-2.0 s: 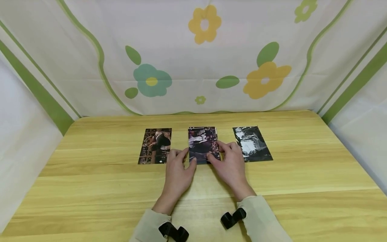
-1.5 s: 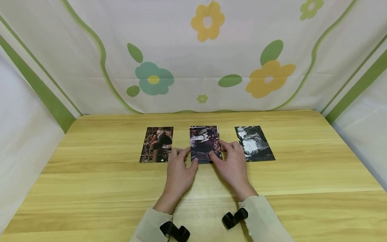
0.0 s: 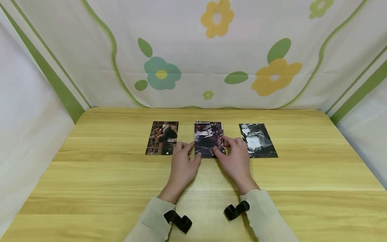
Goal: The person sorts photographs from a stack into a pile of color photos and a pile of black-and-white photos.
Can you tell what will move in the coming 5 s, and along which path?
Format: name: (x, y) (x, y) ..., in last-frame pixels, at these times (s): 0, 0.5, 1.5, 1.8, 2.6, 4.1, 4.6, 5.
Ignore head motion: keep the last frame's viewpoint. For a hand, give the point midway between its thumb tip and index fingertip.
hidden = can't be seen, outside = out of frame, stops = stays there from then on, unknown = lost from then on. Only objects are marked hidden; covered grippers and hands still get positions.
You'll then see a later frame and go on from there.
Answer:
purple-toned photo of a person in a white top: (210, 140) (209, 140) (210, 140) (209, 140) (210, 138) (192, 133) (176, 134) (163, 136)
left hand: (197, 149) (197, 149) (198, 149) (198, 149) (198, 147) (175, 139) (158, 140) (146, 141)
right hand: (219, 143) (219, 143) (220, 144) (219, 145) (220, 142) (204, 140) (188, 144) (174, 148)

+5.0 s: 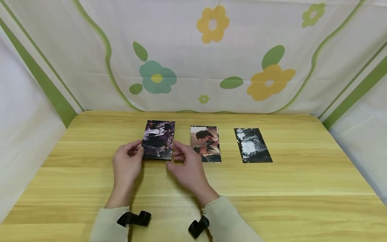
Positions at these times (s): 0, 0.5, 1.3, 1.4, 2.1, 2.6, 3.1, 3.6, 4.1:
left hand: (140, 146) (137, 148) (138, 147) (139, 147) (142, 150) (141, 148) (141, 147) (154, 145) (180, 149)
right hand: (169, 153) (166, 155) (167, 153) (167, 153) (165, 155) (165, 155) (168, 153) (178, 147) (217, 135)

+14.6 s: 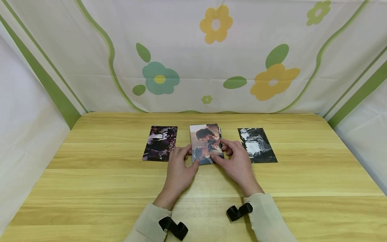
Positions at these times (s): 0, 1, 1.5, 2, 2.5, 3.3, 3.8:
warm-toned photo of a couple: (206, 144) (206, 144) (206, 144) (206, 143) (199, 138) (195, 133) (178, 135)
left hand: (195, 154) (195, 153) (195, 153) (194, 152) (185, 143) (178, 137) (161, 140)
right hand: (216, 148) (215, 148) (216, 148) (215, 147) (212, 143) (208, 140) (190, 143)

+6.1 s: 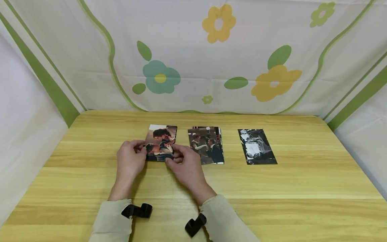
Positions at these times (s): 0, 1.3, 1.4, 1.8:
left hand: (142, 146) (169, 145) (174, 146) (187, 150)
right hand: (168, 153) (196, 141) (205, 139) (223, 135)

